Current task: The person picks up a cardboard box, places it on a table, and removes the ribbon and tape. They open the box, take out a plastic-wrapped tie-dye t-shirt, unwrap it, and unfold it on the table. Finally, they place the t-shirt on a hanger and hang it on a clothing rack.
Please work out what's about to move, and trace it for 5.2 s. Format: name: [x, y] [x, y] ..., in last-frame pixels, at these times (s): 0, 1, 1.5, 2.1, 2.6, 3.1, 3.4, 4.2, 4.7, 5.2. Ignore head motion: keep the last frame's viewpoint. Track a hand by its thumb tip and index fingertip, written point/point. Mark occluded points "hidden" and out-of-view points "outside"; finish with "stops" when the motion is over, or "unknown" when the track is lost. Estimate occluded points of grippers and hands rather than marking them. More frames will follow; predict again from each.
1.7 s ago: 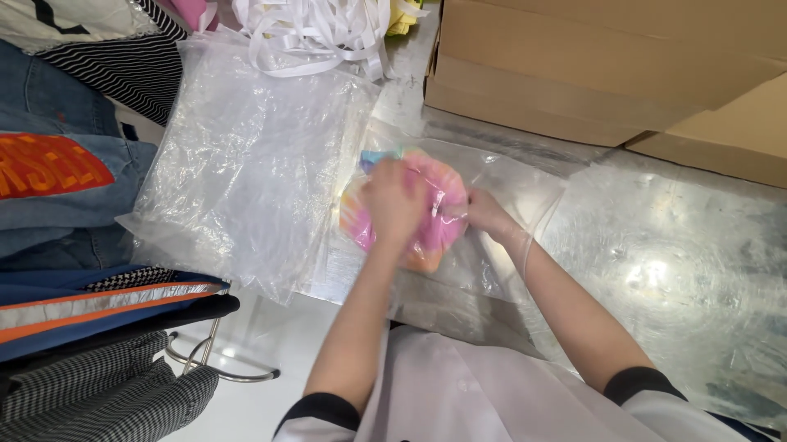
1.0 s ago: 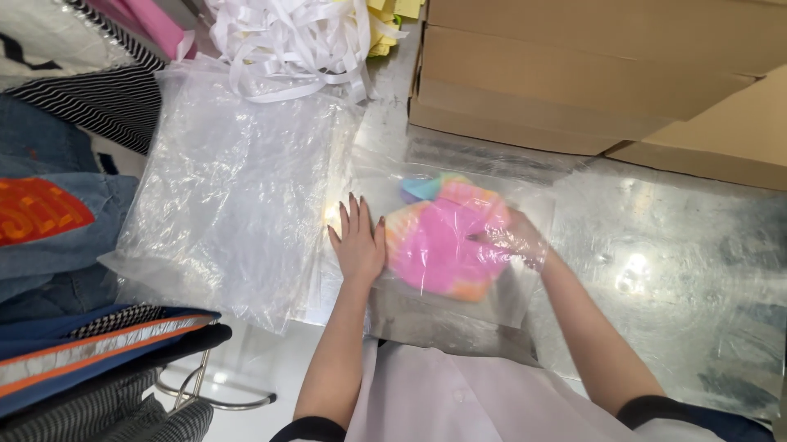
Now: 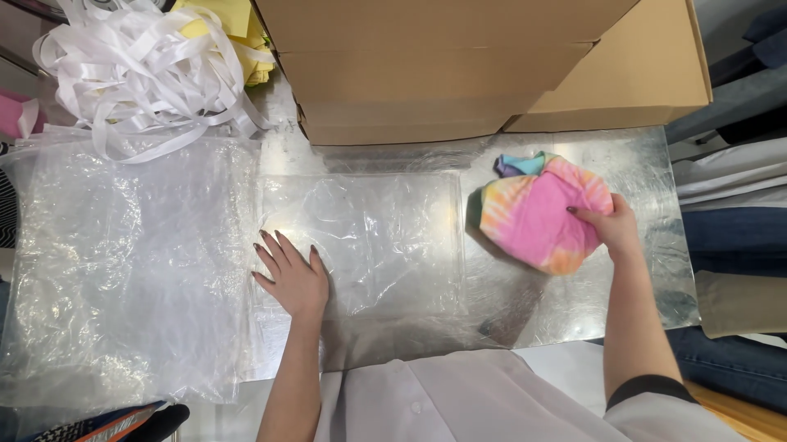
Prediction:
tie-dye t-shirt: [545, 215] [541, 215] [541, 215] [541, 215] [541, 215] [555, 210] [468, 250] [491, 284] [483, 278] [483, 270]
clear plastic bag: [362, 246] [379, 243] [382, 240] [182, 272] [139, 274] stops
left hand: [313, 249]/[277, 233] [282, 256]/[251, 250] [256, 279]/[259, 287] [122, 408]/[119, 418] [298, 274]/[291, 263] [374, 264]/[367, 238] [385, 272]/[376, 252] [394, 291]/[391, 284] [360, 270]/[340, 255] [383, 258]/[376, 260]
right hand: [569, 213]/[594, 196] [440, 231]/[465, 198] [436, 211]/[433, 203] [220, 251]/[200, 218] [450, 225]/[468, 182] [516, 234]/[526, 211] [476, 271]/[473, 268] [538, 257]/[515, 253] [557, 228]/[568, 217] [531, 263]/[544, 243]

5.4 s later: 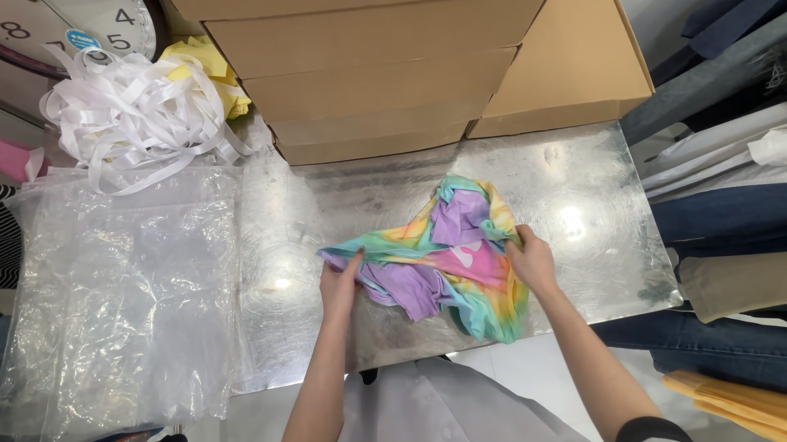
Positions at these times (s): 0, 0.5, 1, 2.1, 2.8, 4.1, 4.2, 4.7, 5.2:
tie-dye t-shirt: [443, 258] [440, 223] [438, 218] [442, 262] [440, 258] [421, 254] [420, 251] [415, 239] [422, 247]
left hand: [362, 252]/[346, 256] [314, 213]/[277, 207] [370, 255]/[360, 265] [322, 347]/[314, 362] [340, 223]/[316, 229] [305, 197]/[289, 195] [301, 194]/[292, 194] [293, 215]/[277, 214] [316, 267]/[311, 274]
right hand: [508, 246]/[508, 236] [523, 193]/[533, 195] [501, 264]/[508, 265] [527, 302]/[531, 301] [489, 220]/[496, 191] [459, 208]/[454, 184] [460, 186]/[460, 172] [492, 180]/[514, 153] [542, 244]/[552, 238]

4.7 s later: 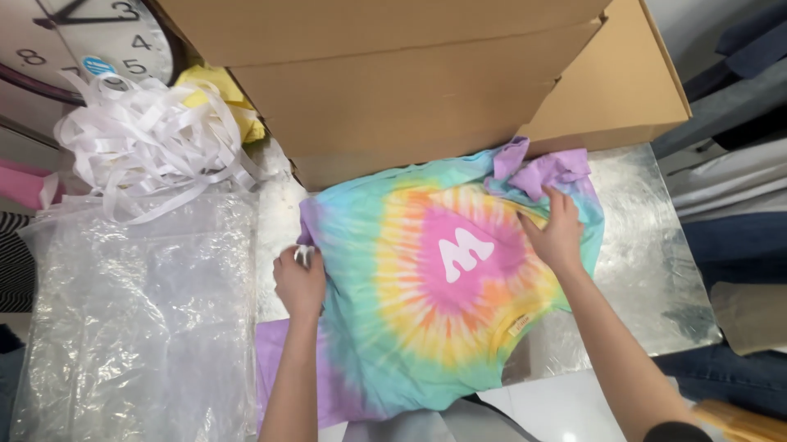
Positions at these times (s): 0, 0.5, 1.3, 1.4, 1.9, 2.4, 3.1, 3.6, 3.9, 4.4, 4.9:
tie-dye t-shirt: [439, 276] [442, 277] [458, 304] [461, 303] [461, 299] [455, 291] [461, 293] stops
left hand: [313, 253]/[297, 251] [336, 304]/[330, 310] [319, 286]/[310, 295] [317, 284]/[311, 289] [304, 254]/[302, 257] [316, 230]/[290, 217] [370, 231]/[348, 207] [360, 236]/[339, 211] [360, 238]/[336, 212] [343, 253]/[319, 228] [328, 361]/[300, 350]
right hand: [521, 216]/[545, 188] [571, 279]/[581, 272] [522, 236]/[543, 216] [522, 227]/[537, 215] [594, 201]/[596, 203] [536, 196]/[566, 176] [534, 195]/[558, 176] [476, 212]/[492, 185] [512, 222]/[531, 194] [527, 264]/[542, 235] [462, 316]/[471, 284]

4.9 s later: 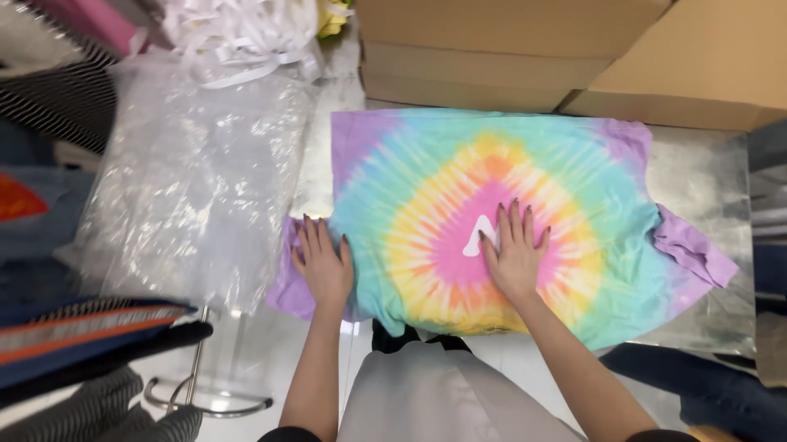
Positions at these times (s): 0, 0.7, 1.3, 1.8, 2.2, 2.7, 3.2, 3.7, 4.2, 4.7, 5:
left hand: [345, 241]/[322, 222] [303, 256]/[289, 257] [302, 257]/[292, 252] [300, 241]/[290, 233] [293, 253]/[292, 242] [254, 237]/[249, 236] [242, 257]/[240, 263] [309, 246]/[283, 223] [320, 243]/[286, 223] [352, 261]/[329, 233] [354, 258]/[333, 229]
right hand: [482, 234]/[500, 206] [483, 242]/[500, 214] [446, 233]/[473, 205] [413, 238]/[432, 211] [414, 236]/[432, 211] [413, 236]/[430, 213] [413, 238]/[429, 214] [413, 241]/[429, 214] [414, 242]/[429, 215] [462, 248]/[479, 220] [591, 268]/[621, 252]

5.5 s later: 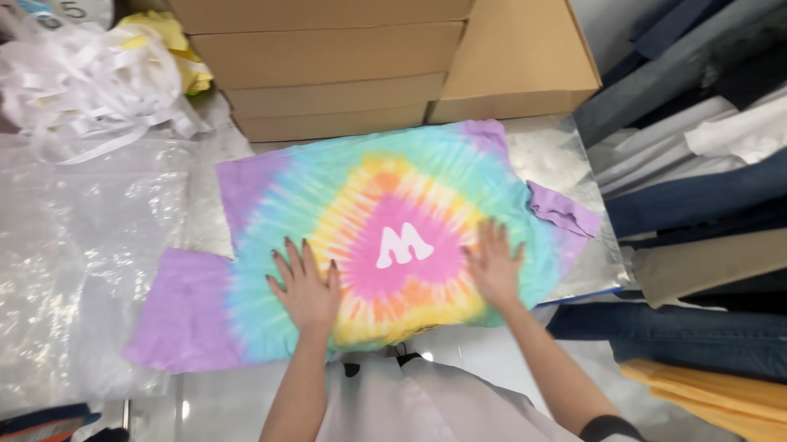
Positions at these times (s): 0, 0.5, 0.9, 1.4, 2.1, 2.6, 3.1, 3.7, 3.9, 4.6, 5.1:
left hand: [334, 267]/[304, 242] [331, 251]/[301, 233] [368, 243]/[336, 222] [367, 239]/[336, 220] [366, 243]/[335, 225] [365, 249]/[335, 230] [387, 279]/[362, 250] [337, 274]/[305, 250] [362, 269]/[340, 242] [324, 213]/[299, 189] [324, 166]/[304, 139]
right hand: [463, 251]/[479, 224] [517, 246]/[536, 230] [516, 212]/[529, 192] [512, 207]/[523, 184] [476, 223]/[488, 196] [459, 255]/[466, 221] [447, 273]/[455, 241] [459, 241]/[472, 212] [429, 250]/[436, 215] [415, 190]/[423, 161] [375, 150]/[386, 125]

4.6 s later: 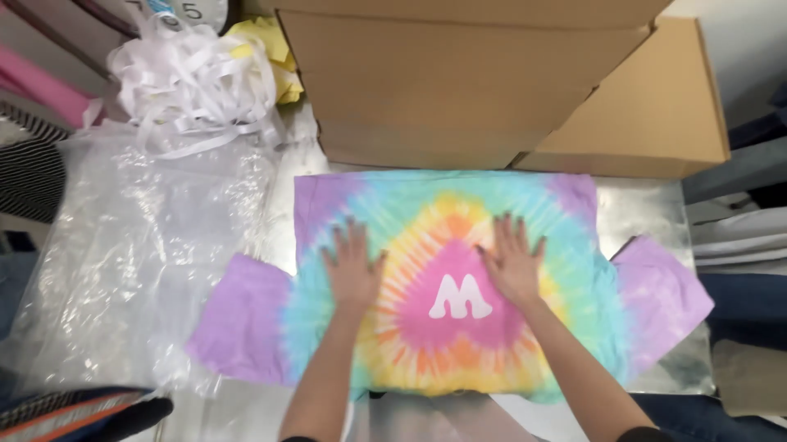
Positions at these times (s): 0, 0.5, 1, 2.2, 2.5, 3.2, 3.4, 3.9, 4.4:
left hand: [386, 255]/[365, 227] [394, 207]/[378, 177] [361, 195]/[343, 168] [358, 199]/[342, 168] [358, 199]/[344, 170] [365, 327]/[338, 303] [364, 331]/[336, 308] [359, 325]/[325, 304] [328, 317]/[299, 295]
right hand: [484, 248]/[498, 218] [450, 198]/[465, 172] [506, 197]/[526, 173] [541, 223]/[569, 204] [529, 262]/[553, 239] [585, 329]/[608, 305] [574, 335]/[601, 313] [618, 343]/[646, 320] [546, 319]/[567, 291]

